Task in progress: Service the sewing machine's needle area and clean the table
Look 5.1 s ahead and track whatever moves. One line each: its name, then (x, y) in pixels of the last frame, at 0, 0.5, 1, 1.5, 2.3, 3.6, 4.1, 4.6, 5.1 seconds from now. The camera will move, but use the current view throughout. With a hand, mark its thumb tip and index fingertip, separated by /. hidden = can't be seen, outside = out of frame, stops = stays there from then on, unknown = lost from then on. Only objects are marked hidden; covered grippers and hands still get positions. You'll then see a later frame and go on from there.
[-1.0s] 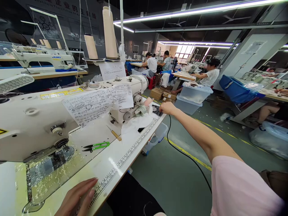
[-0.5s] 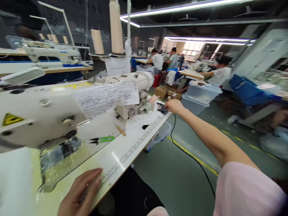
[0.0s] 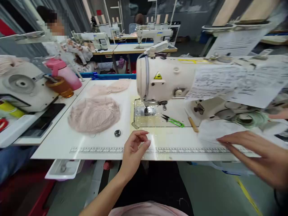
small flat gray metal piece: hidden (155, 135) (159, 132) (159, 132) (141, 152) (142, 154) (142, 152) (149, 154) (151, 150)
left hand: (149, 140)/(148, 135) (127, 154)/(125, 147) (129, 153)/(123, 145) (132, 155)/(124, 146) (135, 153)/(134, 147) (136, 153)/(136, 147) (137, 153)/(136, 147) (135, 152)/(132, 145) (130, 149)/(128, 144)
right hand: (213, 148)/(208, 144) (160, 136)/(156, 134) (163, 133)/(161, 131) (162, 134)/(161, 131) (150, 153)/(145, 154) (148, 157)/(146, 157) (147, 157)/(145, 157) (155, 154)/(152, 156) (157, 149)/(152, 151)

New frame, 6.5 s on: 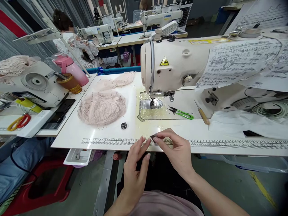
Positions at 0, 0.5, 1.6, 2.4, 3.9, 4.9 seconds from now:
small flat gray metal piece: (153, 137) (151, 138) (152, 136) (168, 128) hidden hidden
left hand: (147, 154)/(143, 138) (147, 155)/(144, 139) (147, 154)/(142, 138) (136, 143)/(138, 136) (146, 125)/(146, 127) (181, 145)/(169, 141)
right hand: (155, 138)/(155, 138) (154, 138)/(154, 137) (155, 136)/(155, 137) (170, 129)/(170, 126) (165, 109)/(162, 110) (159, 105)/(151, 107)

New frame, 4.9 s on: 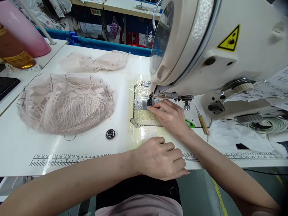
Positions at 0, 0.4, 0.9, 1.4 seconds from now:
right hand: (160, 108)/(149, 108) (158, 108)/(149, 108) (164, 108)/(153, 108) (169, 109)/(157, 109)

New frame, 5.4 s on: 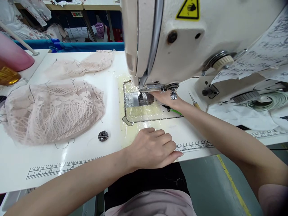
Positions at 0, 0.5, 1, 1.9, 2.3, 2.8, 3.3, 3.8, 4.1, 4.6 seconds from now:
left hand: (183, 152)/(167, 149) (183, 152)/(167, 149) (183, 153)/(167, 150) (183, 153)/(167, 150) (183, 155)/(166, 150) (186, 165)/(167, 156) (192, 184)/(172, 169) (187, 168)/(171, 157) (159, 131)/(154, 119) (139, 131)/(138, 122)

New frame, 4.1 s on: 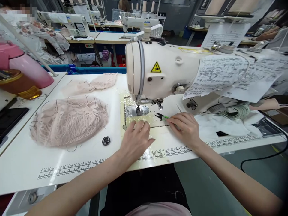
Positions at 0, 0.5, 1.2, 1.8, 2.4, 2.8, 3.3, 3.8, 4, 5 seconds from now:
left hand: (153, 136)/(149, 126) (137, 135)/(136, 128) (136, 150)/(142, 146) (124, 166)/(130, 161) (122, 163)/(126, 159) (117, 163)/(122, 158) (118, 140)/(119, 137) (144, 120)/(145, 121) (141, 123)/(141, 123) (141, 139)/(143, 137)
right hand: (171, 120)/(168, 121) (170, 122)/(167, 123) (181, 113)/(176, 114) (177, 115)/(176, 115) (177, 115)/(177, 116) (180, 118)/(179, 118) (184, 121)/(180, 119) (171, 116)/(166, 118) (168, 114)/(163, 116) (167, 115)/(160, 114)

